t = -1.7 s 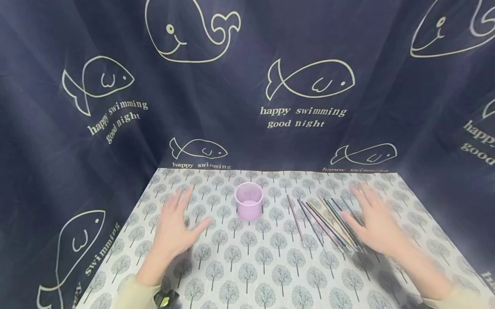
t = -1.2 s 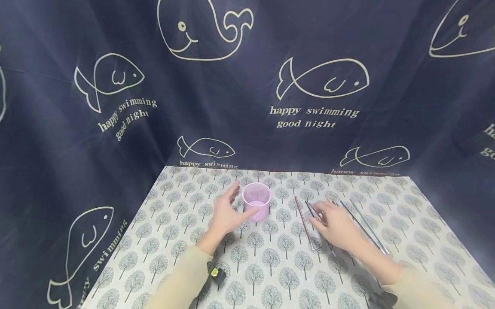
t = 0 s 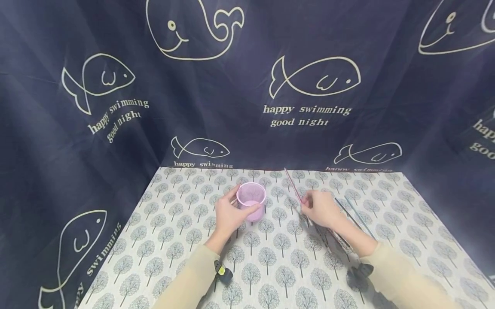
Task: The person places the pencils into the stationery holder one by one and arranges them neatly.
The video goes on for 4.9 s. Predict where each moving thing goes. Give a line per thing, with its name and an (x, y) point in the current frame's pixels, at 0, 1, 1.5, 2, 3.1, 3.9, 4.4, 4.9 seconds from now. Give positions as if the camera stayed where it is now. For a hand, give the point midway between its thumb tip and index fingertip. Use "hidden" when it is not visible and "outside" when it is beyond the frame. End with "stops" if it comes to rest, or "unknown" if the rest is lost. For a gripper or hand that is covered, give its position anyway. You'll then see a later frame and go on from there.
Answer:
dark pink pencil: (296, 191) (249, 162) (241, 179) (240, 186) stops
right hand: (308, 206) (255, 174) (251, 191) (251, 197) (282, 173) (314, 192) (316, 214) (316, 220)

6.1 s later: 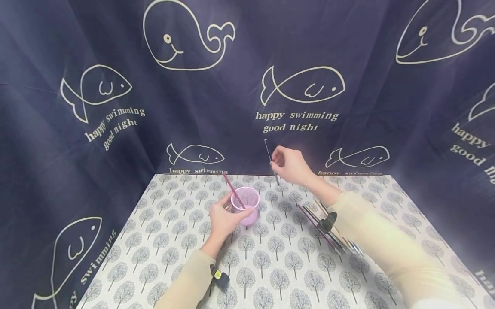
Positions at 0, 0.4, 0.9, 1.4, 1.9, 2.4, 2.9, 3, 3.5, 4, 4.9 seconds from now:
dark blue pencil: (272, 162) (255, 163) (243, 171) (239, 188) (237, 190) stops
right hand: (277, 163) (260, 163) (247, 169) (244, 188) (242, 191) (250, 182) (277, 173) (282, 174) (300, 181) (308, 195) (314, 219)

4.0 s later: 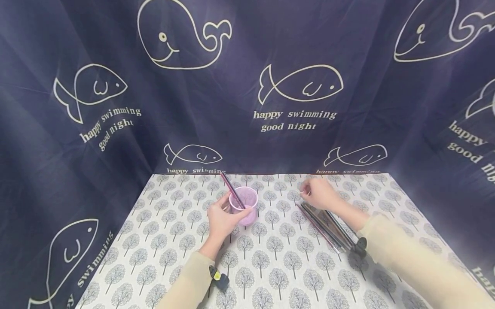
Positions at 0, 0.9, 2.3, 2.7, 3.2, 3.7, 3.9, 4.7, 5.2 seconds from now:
magenta pencil: (318, 227) (319, 227) (283, 166) (267, 162) (250, 168) (242, 185) (242, 187) (237, 188) (236, 189)
right hand: (306, 194) (312, 218) (288, 160) (273, 156) (257, 161) (245, 178) (243, 181) (238, 182) (248, 176)

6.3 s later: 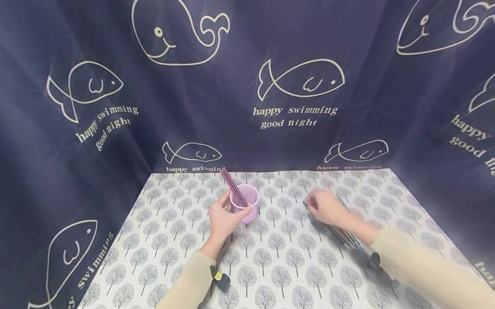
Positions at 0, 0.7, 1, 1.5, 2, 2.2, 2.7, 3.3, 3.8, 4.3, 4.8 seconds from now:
black pencil: (324, 223) (322, 220) (306, 198) (283, 167) (261, 162) (256, 163) (248, 174) (244, 184) (239, 184) stops
right hand: (313, 205) (320, 215) (308, 193) (288, 160) (268, 156) (262, 157) (252, 167) (247, 176) (240, 176) (240, 178) (253, 173)

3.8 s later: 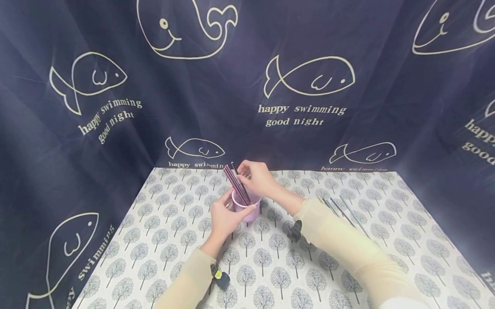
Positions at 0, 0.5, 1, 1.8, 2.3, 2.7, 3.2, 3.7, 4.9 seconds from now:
yellow pencil: (333, 224) (333, 224) (333, 224) (333, 224) (333, 224) (333, 224) (333, 224) (328, 205) (277, 155)
right hand: (243, 174) (243, 176) (256, 171) (310, 178) (320, 198) (325, 209) (326, 212) (329, 195) (287, 145)

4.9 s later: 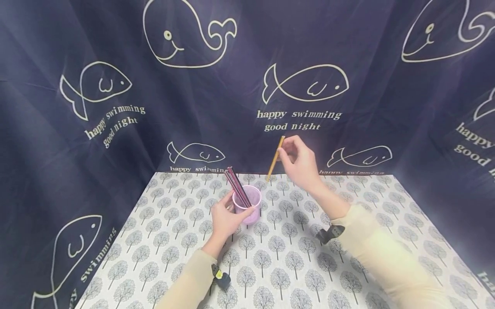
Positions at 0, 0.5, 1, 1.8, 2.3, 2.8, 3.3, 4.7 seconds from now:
yellow pencil: (275, 158) (254, 169) (248, 182) (241, 187) stops
white pencil: hidden hidden hidden hidden hidden hidden (337, 226) (322, 208)
right hand: (285, 149) (260, 158) (249, 171) (249, 174) (286, 168) (317, 178) (328, 201) (326, 207)

